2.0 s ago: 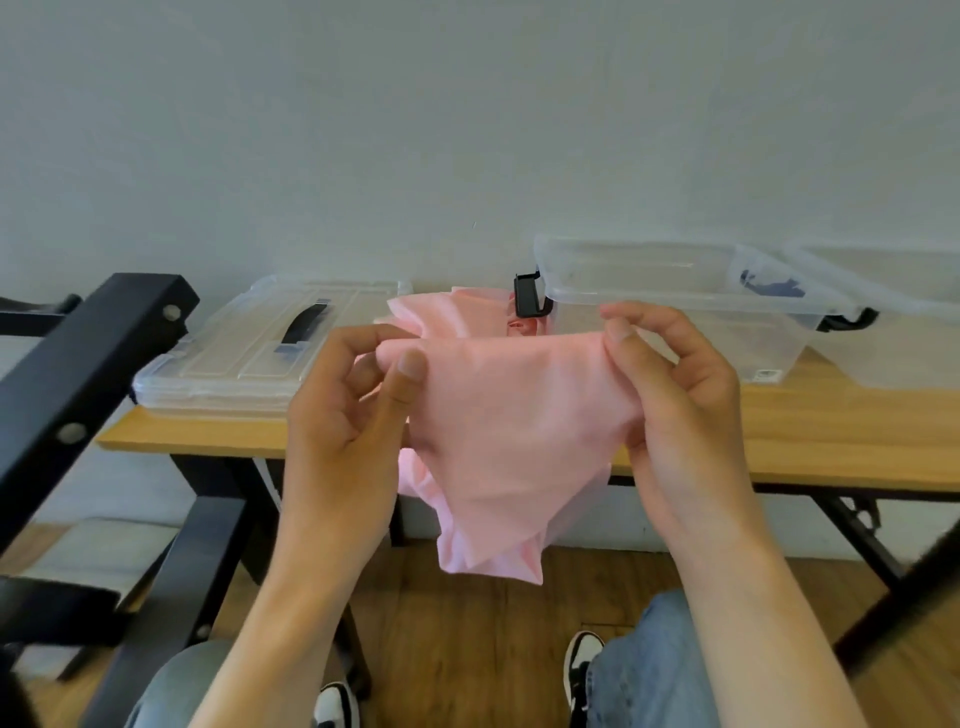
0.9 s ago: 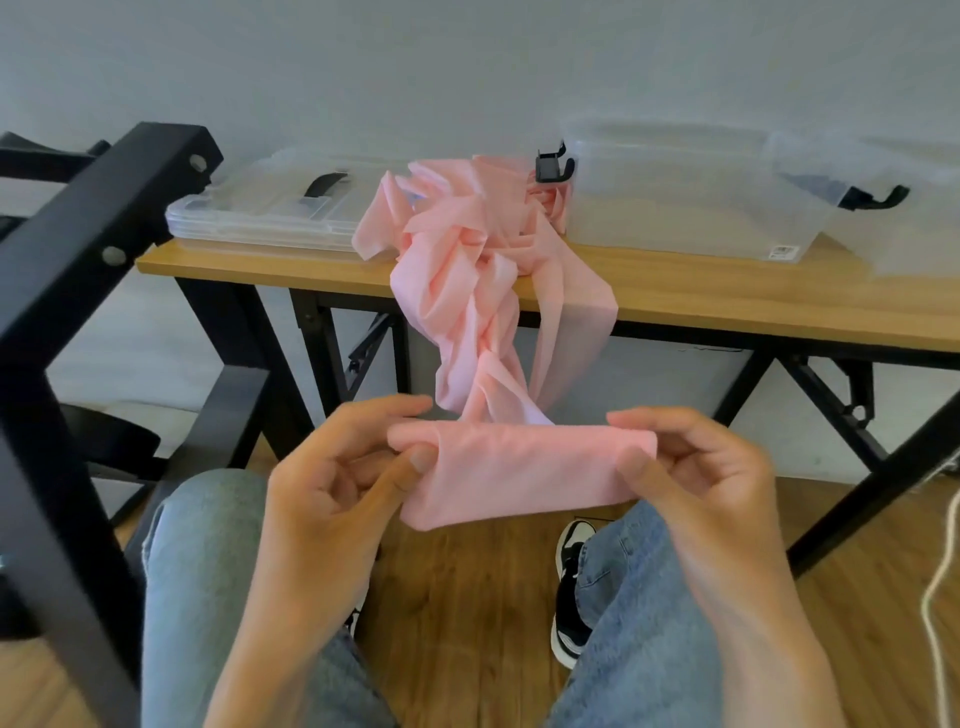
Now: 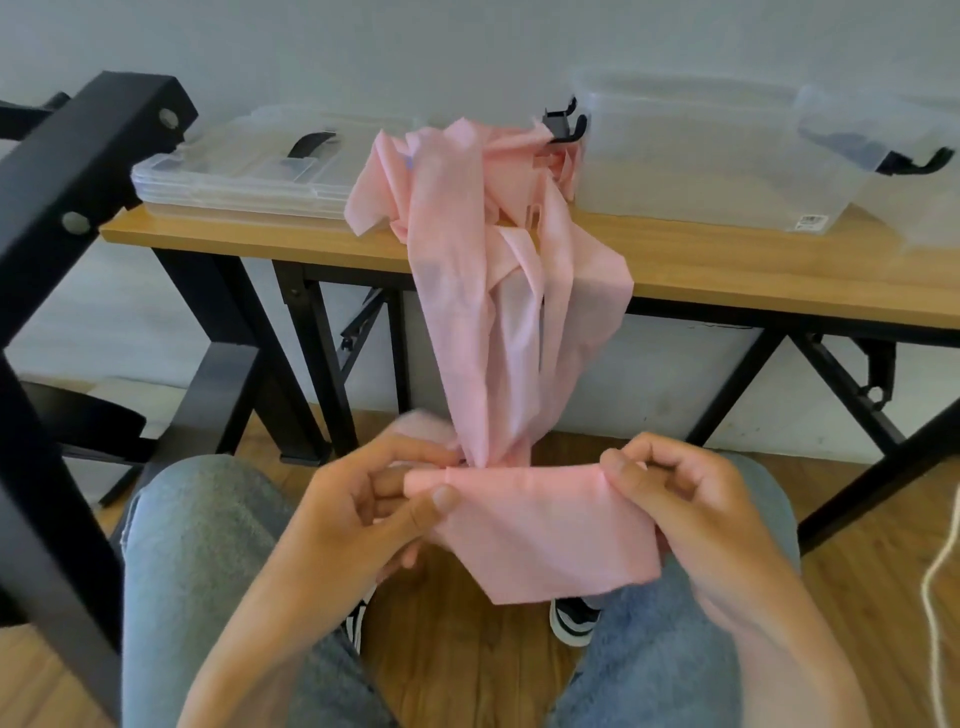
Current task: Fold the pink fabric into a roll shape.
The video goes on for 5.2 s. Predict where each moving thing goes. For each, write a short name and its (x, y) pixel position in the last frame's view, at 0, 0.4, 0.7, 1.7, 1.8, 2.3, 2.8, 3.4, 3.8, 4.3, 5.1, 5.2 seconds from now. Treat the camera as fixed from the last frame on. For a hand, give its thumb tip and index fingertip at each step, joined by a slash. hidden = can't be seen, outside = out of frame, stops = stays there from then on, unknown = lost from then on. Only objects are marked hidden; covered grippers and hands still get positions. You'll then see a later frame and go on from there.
pink fabric strip: (533, 518) (503, 457) (512, 453) (520, 439) (522, 445) (509, 472) (516, 463) (507, 482) (514, 478) (518, 477) (516, 482) (508, 473)
left hand: (446, 500)/(458, 476) (410, 424)/(427, 417) (442, 435)/(431, 423) (460, 445)/(447, 398) (463, 462)/(452, 419) (448, 459)/(450, 449) (456, 468)/(453, 431) (449, 455)/(451, 436) (452, 464)/(454, 447) (457, 471)/(458, 449) (456, 471)/(455, 451) (445, 456)/(449, 450)
right hand: (605, 456)/(603, 493) (580, 466)/(580, 429) (596, 438)/(586, 418) (608, 426)/(598, 408) (610, 430)/(599, 411) (594, 441)/(580, 436) (595, 435)/(587, 453) (577, 452)/(570, 464) (585, 459)/(578, 430) (596, 442)/(586, 439) (587, 455)/(575, 436) (579, 473)/(573, 441)

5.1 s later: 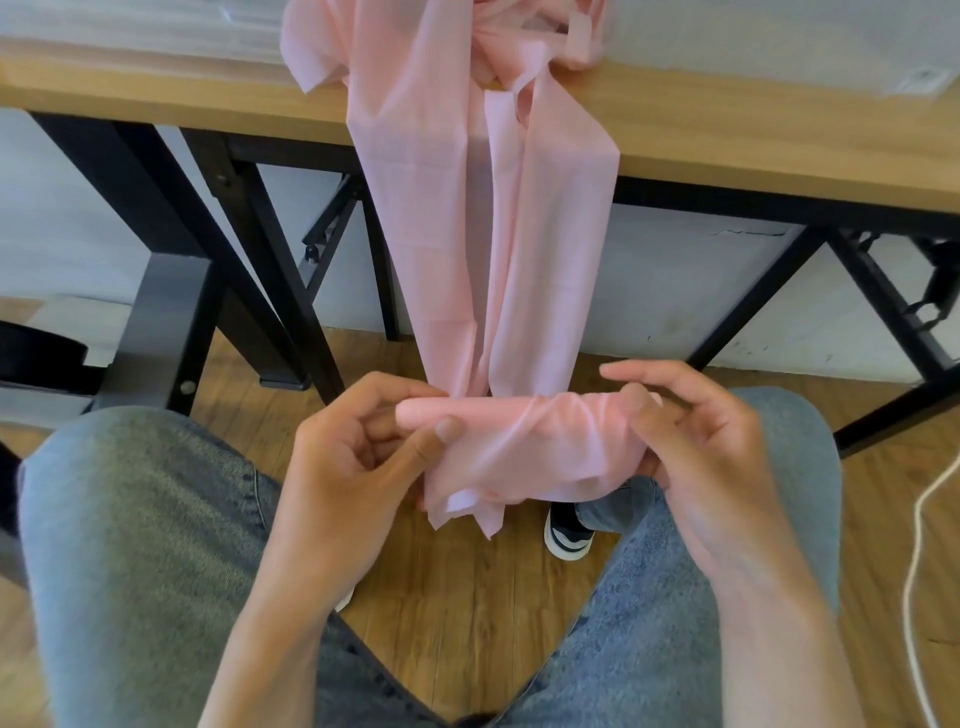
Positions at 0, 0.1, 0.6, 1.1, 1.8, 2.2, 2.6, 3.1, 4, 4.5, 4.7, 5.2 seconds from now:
pink fabric strip: (528, 438) (518, 428) (525, 442) (536, 426) (547, 417) (540, 427) (541, 433) (532, 437) (519, 457) (519, 464) stops
left hand: (449, 426)/(447, 398) (434, 407)/(439, 397) (431, 387)/(435, 396) (444, 420)/(439, 374) (469, 430)/(463, 366) (450, 438)/(445, 379) (467, 441)/(454, 367) (478, 445)/(464, 389) (478, 451)/(478, 416) (500, 466)/(488, 424) (507, 493)/(499, 426) (506, 492)/(498, 431)
right hand: (622, 404)/(605, 378) (612, 429)/(604, 385) (614, 391)/(603, 399) (641, 378)/(633, 369) (662, 388)/(657, 375) (641, 410)/(643, 395) (627, 408)/(641, 412) (578, 432)/(593, 421) (549, 468)/(551, 422) (536, 484)/(536, 455) (542, 467)/(539, 462) (543, 452)/(536, 453)

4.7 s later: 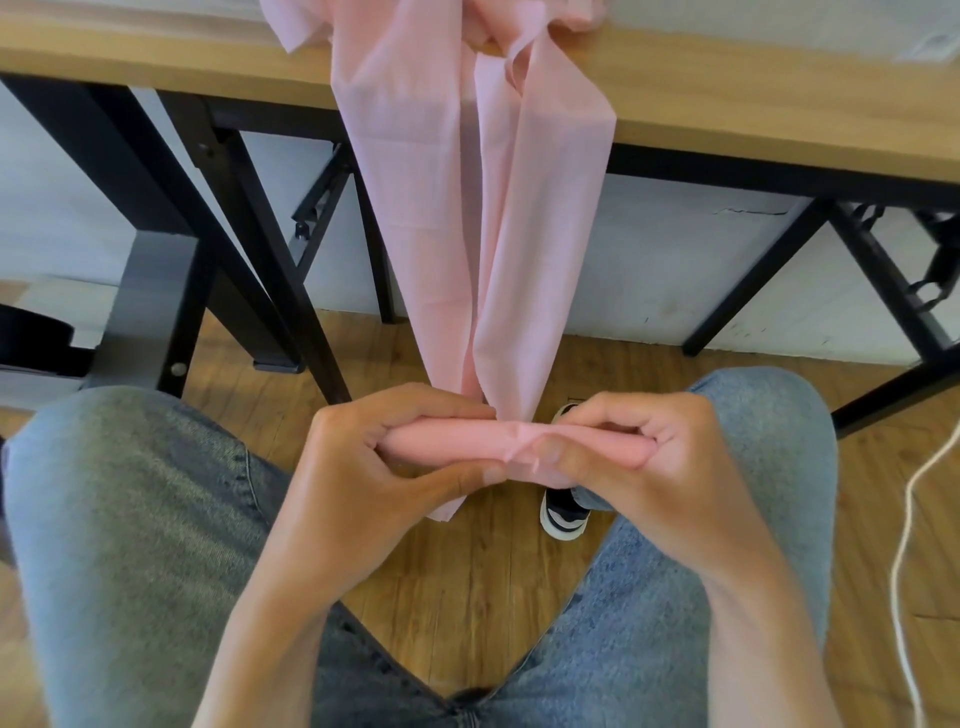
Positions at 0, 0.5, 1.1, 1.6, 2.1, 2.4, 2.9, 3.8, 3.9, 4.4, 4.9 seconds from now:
pink fabric strip: (514, 446) (511, 446) (515, 419) (527, 418) (529, 427) (503, 432) (515, 414) (498, 422) (494, 415) (484, 409) (487, 409)
left hand: (501, 470)/(493, 403) (500, 469)/(492, 407) (476, 414)/(459, 372) (456, 438)/(451, 379) (483, 426)/(458, 371) (458, 402)/(433, 390) (444, 407)/(453, 367) (447, 389)/(459, 358) (445, 400)/(450, 364) (441, 422)/(438, 385) (450, 410)/(431, 351)
right hand: (537, 444)/(534, 439) (539, 429)/(530, 430) (563, 425)/(572, 375) (615, 380)/(610, 375) (611, 363)/(653, 429) (604, 378)/(589, 352) (601, 393)/(613, 339) (582, 375)/(586, 342) (581, 378)/(594, 332) (599, 368)/(623, 322) (596, 366)/(581, 345)

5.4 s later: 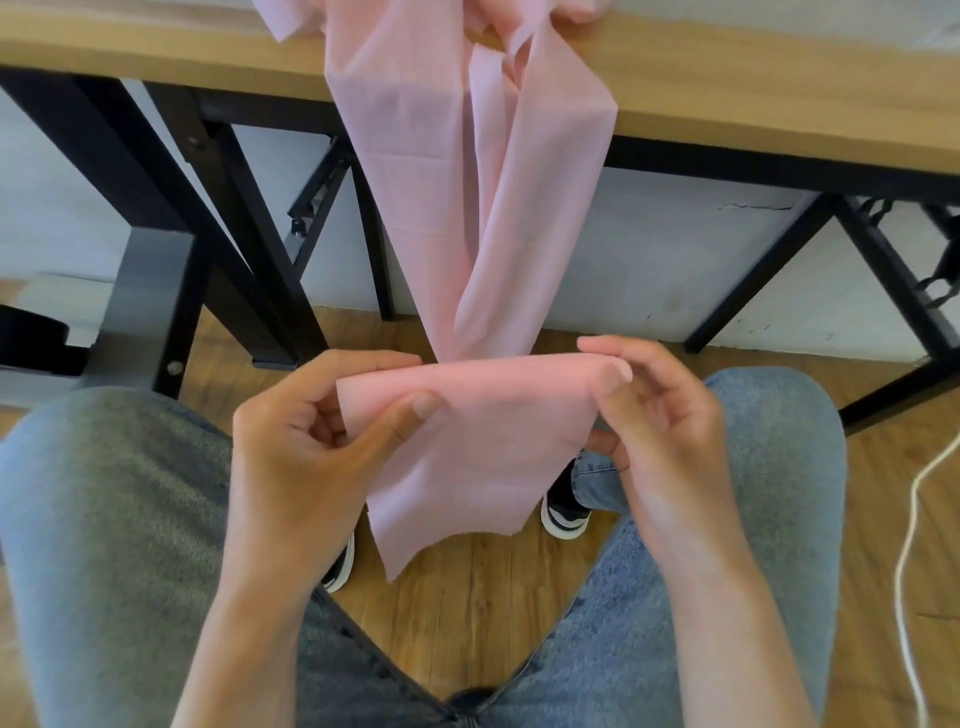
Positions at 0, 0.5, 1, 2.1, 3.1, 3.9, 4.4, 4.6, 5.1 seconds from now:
pink fabric strip: (483, 417) (495, 418) (503, 418) (501, 432) (495, 437) (494, 425) (496, 428) (499, 429) (502, 409)
left hand: (427, 395)/(414, 353) (439, 411)/(430, 364) (444, 417)/(437, 361) (451, 434)/(439, 374) (451, 426)/(432, 374) (451, 423)/(429, 381) (452, 432)/(440, 392) (454, 439)/(442, 393) (451, 424)/(443, 371)
right hand: (591, 372)/(584, 347) (597, 371)/(594, 342) (588, 370)/(582, 375) (591, 376)/(588, 434) (571, 397)/(561, 428) (562, 411)/(554, 404) (548, 424)/(549, 389) (555, 416)/(551, 406) (563, 414)/(565, 380)

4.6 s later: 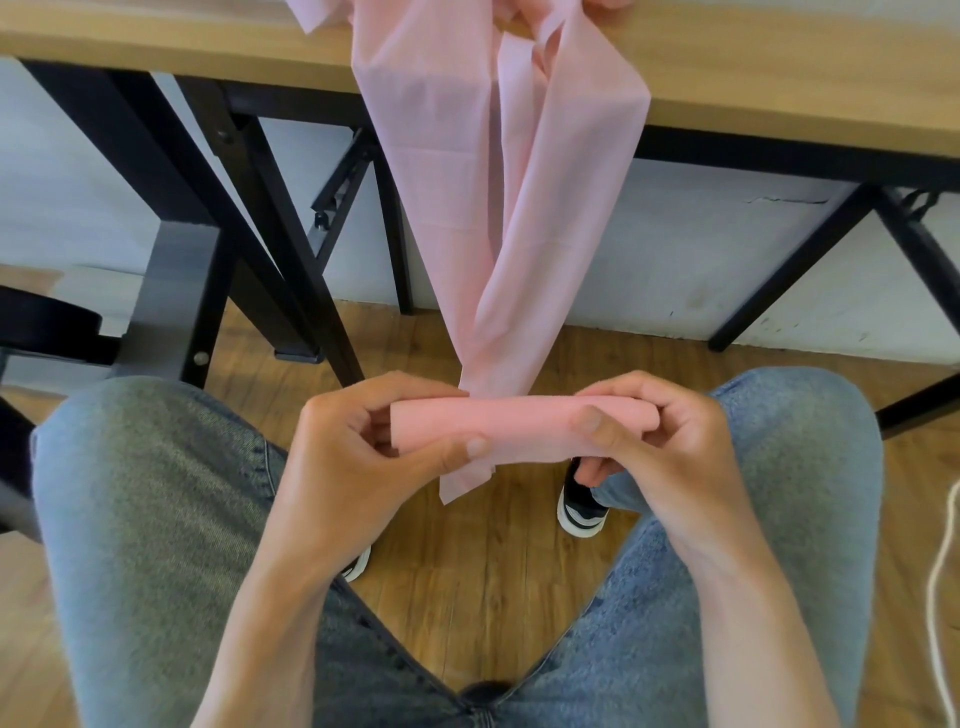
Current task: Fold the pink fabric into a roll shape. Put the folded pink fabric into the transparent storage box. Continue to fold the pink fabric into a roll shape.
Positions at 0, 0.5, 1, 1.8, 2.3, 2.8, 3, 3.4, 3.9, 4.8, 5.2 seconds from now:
pink fabric strip: (522, 426) (525, 406) (636, 265) outside outside outside outside outside outside stops
left hand: (477, 436)/(465, 389) (474, 421)/(466, 367) (599, 267)/(597, 199) outside outside outside outside outside outside outside outside
right hand: (579, 415)/(575, 405) (588, 412)/(590, 378) (721, 268)/(732, 232) outside outside outside outside outside outside outside outside

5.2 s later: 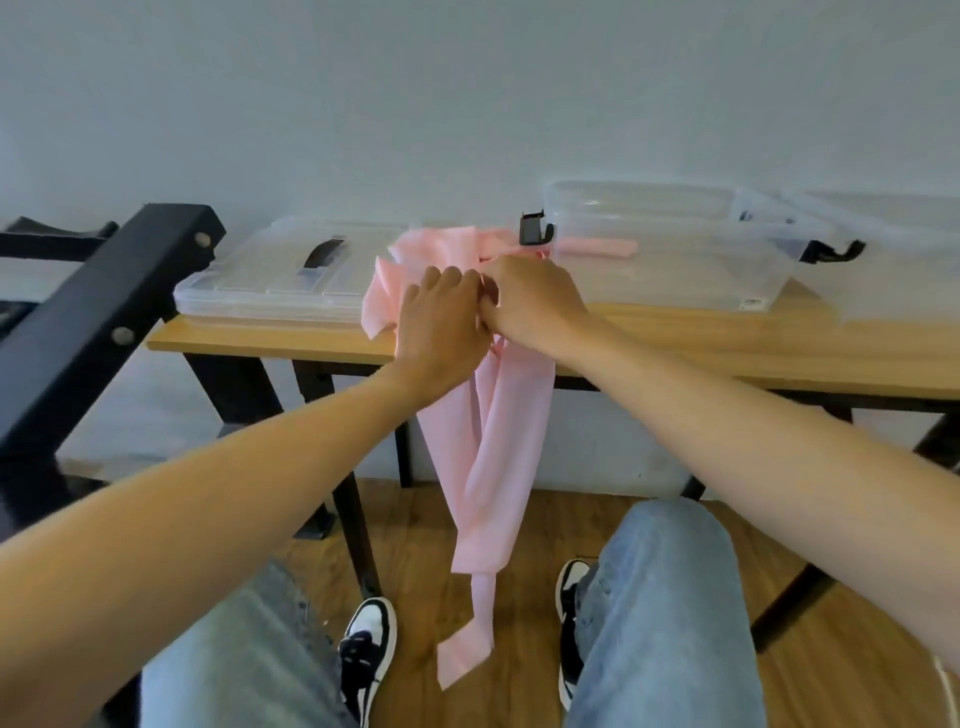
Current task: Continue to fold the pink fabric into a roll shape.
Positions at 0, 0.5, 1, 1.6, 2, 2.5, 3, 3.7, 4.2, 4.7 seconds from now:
bunch of loose pink fabric: (473, 383) (468, 350) (461, 359) (438, 390) (436, 409) (439, 414) (441, 431) (448, 429) stops
left hand: (473, 318)/(479, 304) (509, 493)/(486, 463) (497, 619)/(498, 594) (490, 628)/(481, 582) (494, 559)/(503, 567) (475, 520)/(475, 531) (461, 531)/(462, 545) (489, 548)/(505, 533) (475, 495)/(487, 515) (444, 493)/(450, 496)
right hand: (492, 297)/(497, 308) (499, 461)/(538, 452) (492, 569)/(498, 562) (483, 570)/(489, 581) (521, 554)/(530, 552) (488, 577)/(496, 568) (492, 585)/(457, 589) (491, 498)/(474, 503) (482, 501)/(477, 508) (486, 504)/(485, 494)

